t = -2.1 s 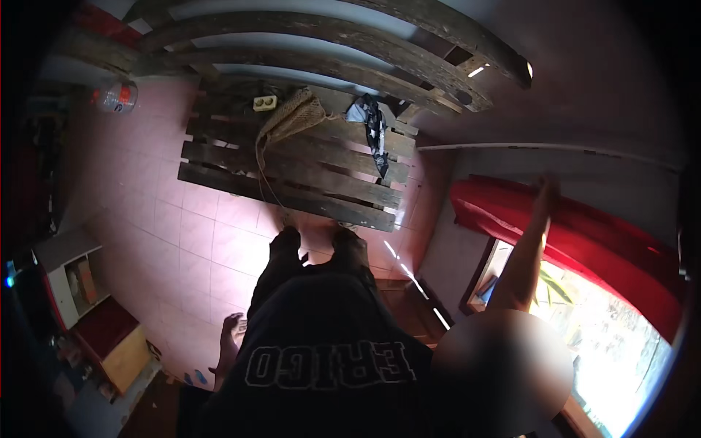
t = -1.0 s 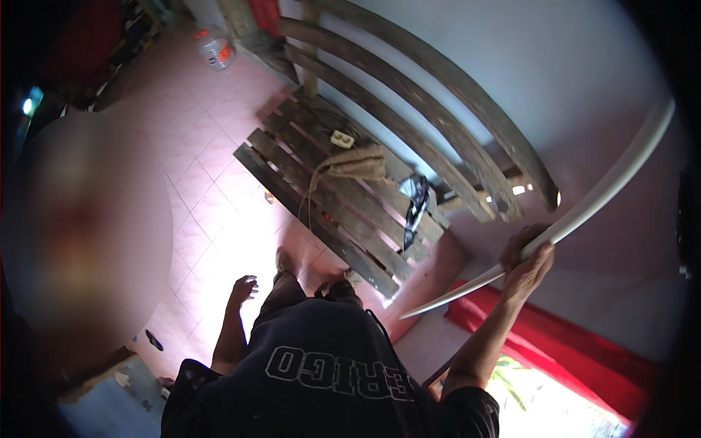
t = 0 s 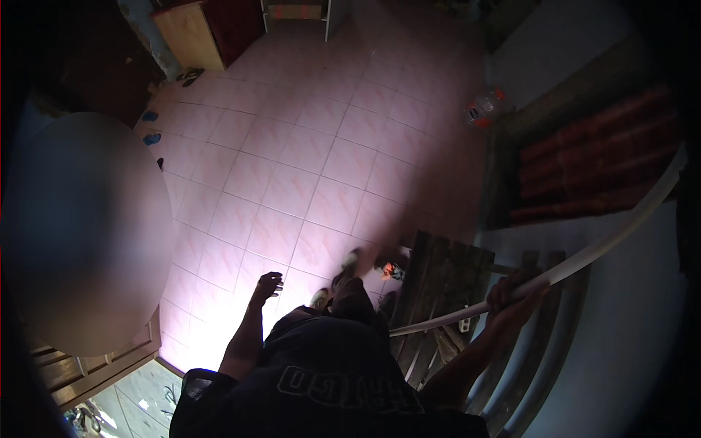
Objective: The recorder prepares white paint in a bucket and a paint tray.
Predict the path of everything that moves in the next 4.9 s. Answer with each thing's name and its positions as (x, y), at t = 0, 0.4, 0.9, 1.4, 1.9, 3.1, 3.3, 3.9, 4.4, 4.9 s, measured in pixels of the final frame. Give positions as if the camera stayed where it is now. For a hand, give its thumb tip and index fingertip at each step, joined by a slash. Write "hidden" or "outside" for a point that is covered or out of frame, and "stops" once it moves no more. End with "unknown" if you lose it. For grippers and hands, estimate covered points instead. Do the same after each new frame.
long white PVC pipe: (542, 280) (580, 186) (525, 65) (491, 19) outside outside outside outside outside outside
left hand: (280, 278)/(282, 276) (269, 241)/(271, 242) (296, 190)/(297, 191) (306, 68)/(306, 70) (333, 50)/(333, 53) (360, 5)/(362, 6) outside outside outside outside
right hand: (551, 287)/(520, 280) (594, 170)/(564, 167) (518, 39)/(510, 50) (483, 6)/(479, 11) outside outside outside outside outside outside

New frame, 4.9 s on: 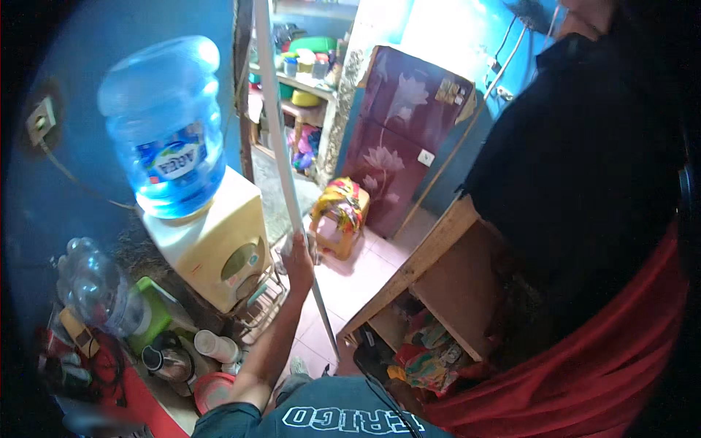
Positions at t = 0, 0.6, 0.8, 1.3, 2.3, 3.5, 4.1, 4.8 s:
long white PVC pipe: (296, 224) (373, 146) (398, 145) (432, 172) (520, 161) (544, 191) (569, 210) (600, 234)
left hand: (295, 233)/(307, 243) (371, 144)/(378, 158) (395, 142)/(403, 155) (425, 170)/(424, 183) (520, 159)/(516, 170) (551, 179)/(550, 188) (573, 195)/(572, 204) (604, 224)/(602, 233)
right hand: (385, 387)/(388, 385) (378, 357)/(380, 359) (381, 325)/(382, 328) (412, 260)/(413, 265) (391, 294)/(388, 299) (413, 268)/(408, 269) (458, 286)/(455, 290) (489, 333)/(485, 338)

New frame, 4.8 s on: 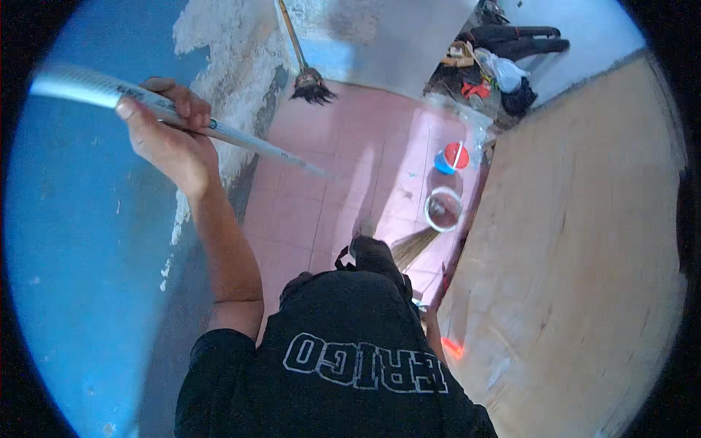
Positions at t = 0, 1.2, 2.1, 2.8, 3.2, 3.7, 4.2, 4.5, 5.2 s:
long white PVC pipe: (181, 115) (140, 176) (335, 112) (315, 65) (271, 67) hidden hidden hidden hidden
left hand: (115, 110)/(170, 84) (156, 171)/(175, 179) (106, 135)/(109, 125) outside/(233, 7) outside unknown
right hand: (416, 309)/(419, 307) (313, 220)/(309, 215) (399, 159)/(406, 155) (481, 145)/(490, 148) (470, 148)/(473, 147) (372, 99)/(368, 83) (329, 139)/(320, 120) (267, 23)/(262, 23) (265, 196)/(268, 183)

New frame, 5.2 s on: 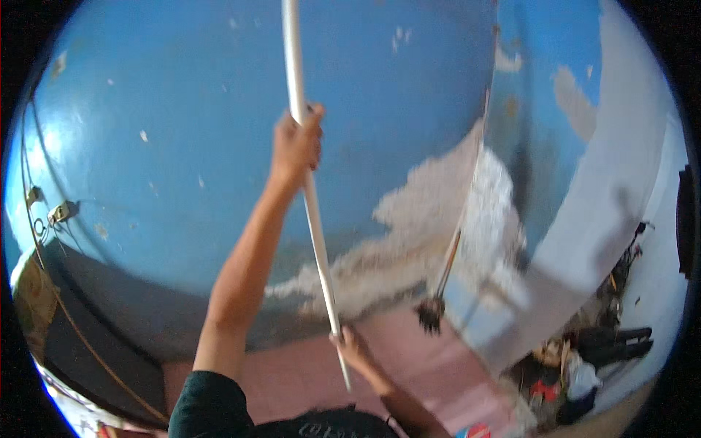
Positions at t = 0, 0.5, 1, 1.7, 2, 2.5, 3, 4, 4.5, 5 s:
long white PVC pipe: (303, 153) (242, 266) (257, 288) (244, 294) (241, 294) (252, 314) stops
left hand: (321, 110)/(319, 119) (226, 220)/(230, 216) (241, 256)/(243, 256) (236, 271)/(238, 273) (238, 277)/(238, 281) (248, 322)/(251, 317) (229, 352)/(236, 342) (210, 381)/(211, 377) (221, 378)/(223, 375) (229, 366)/(230, 364)
right hand: (332, 336)/(341, 333) (393, 417)/(396, 419) outside outside outside outside outside outside outside outside

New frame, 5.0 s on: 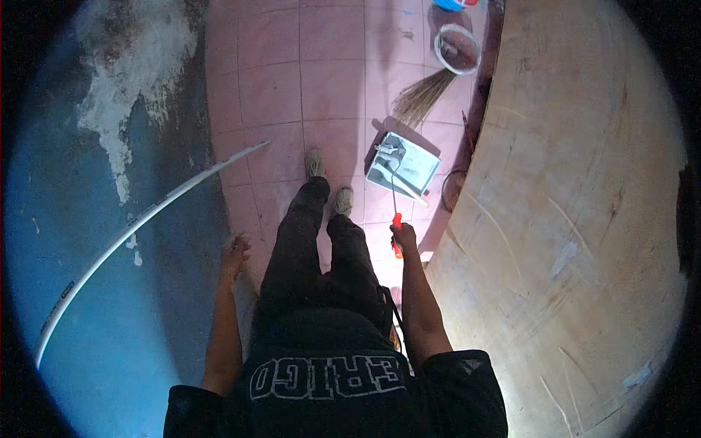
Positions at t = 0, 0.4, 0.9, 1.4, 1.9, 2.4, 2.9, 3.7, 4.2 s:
paint roller with orange handle: (394, 200) (364, 155) (346, 70) (363, 40) (368, 52) (360, 16) outside outside outside
grey paint tray: (403, 165) (380, 136) (354, 79) (350, 55) (350, 56) (351, 34) (371, 6) outside outside
wooden stirring stick: (401, 182) (363, 151) (331, 90) (324, 65) (328, 59) (327, 36) (345, 5) outside outside
paint-stained brush: (387, 150) (375, 105) (361, 41) (365, 19) (366, 15) outside outside outside outside
left hand: (243, 240)/(241, 234) (250, 258)/(249, 253) (255, 264)/(256, 259) (265, 266)/(266, 262) (276, 197)/(276, 196) (228, 151)/(230, 154) (244, 120)/(244, 128) (306, 85)/(306, 72) (303, 58)/(305, 57)
right hand: (389, 225)/(393, 230) (379, 178)/(382, 185) (364, 87)/(368, 93) (373, 67)/(376, 74) (369, 91)/(372, 98) (363, 62)/(367, 66) (388, 30)/(390, 37) (436, 43)/(443, 43) (459, 66)/(461, 59)

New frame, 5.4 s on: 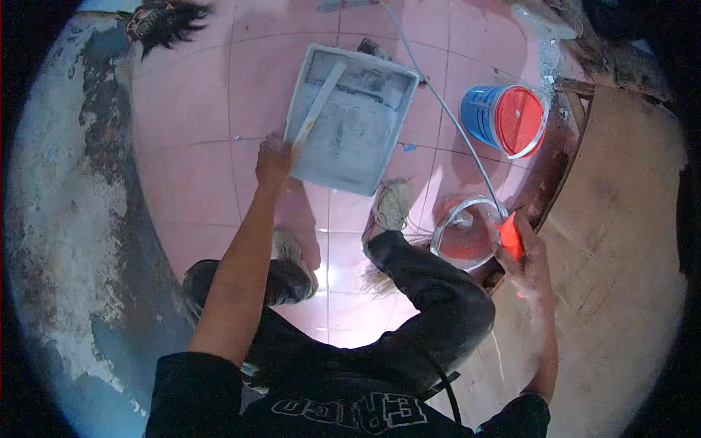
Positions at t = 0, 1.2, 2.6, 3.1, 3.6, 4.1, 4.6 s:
paint roller with orange handle: (460, 129) (326, 175) (318, 181) stops
grey paint tray: (349, 118) (323, 58) (333, 64) (312, 69) stops
blue paint bucket with red lid: (505, 120) (505, 120) (460, 159) (422, 155) (428, 155) stops
wooden stirring stick: (313, 113) (289, 77) (297, 83) (277, 90) stops
left hand: (291, 146)/(280, 138) (285, 95)/(281, 97) (275, 84)/(282, 86) (390, 151)/(382, 124) (409, 166)/(400, 133) (400, 143)/(398, 135) (411, 153)/(402, 123)
right hand: (496, 245)/(508, 225) (347, 246)/(369, 236) (477, 155)/(470, 171) (460, 181)/(452, 186) (451, 187)/(462, 183) (447, 184)/(459, 179) (445, 180)/(458, 181)

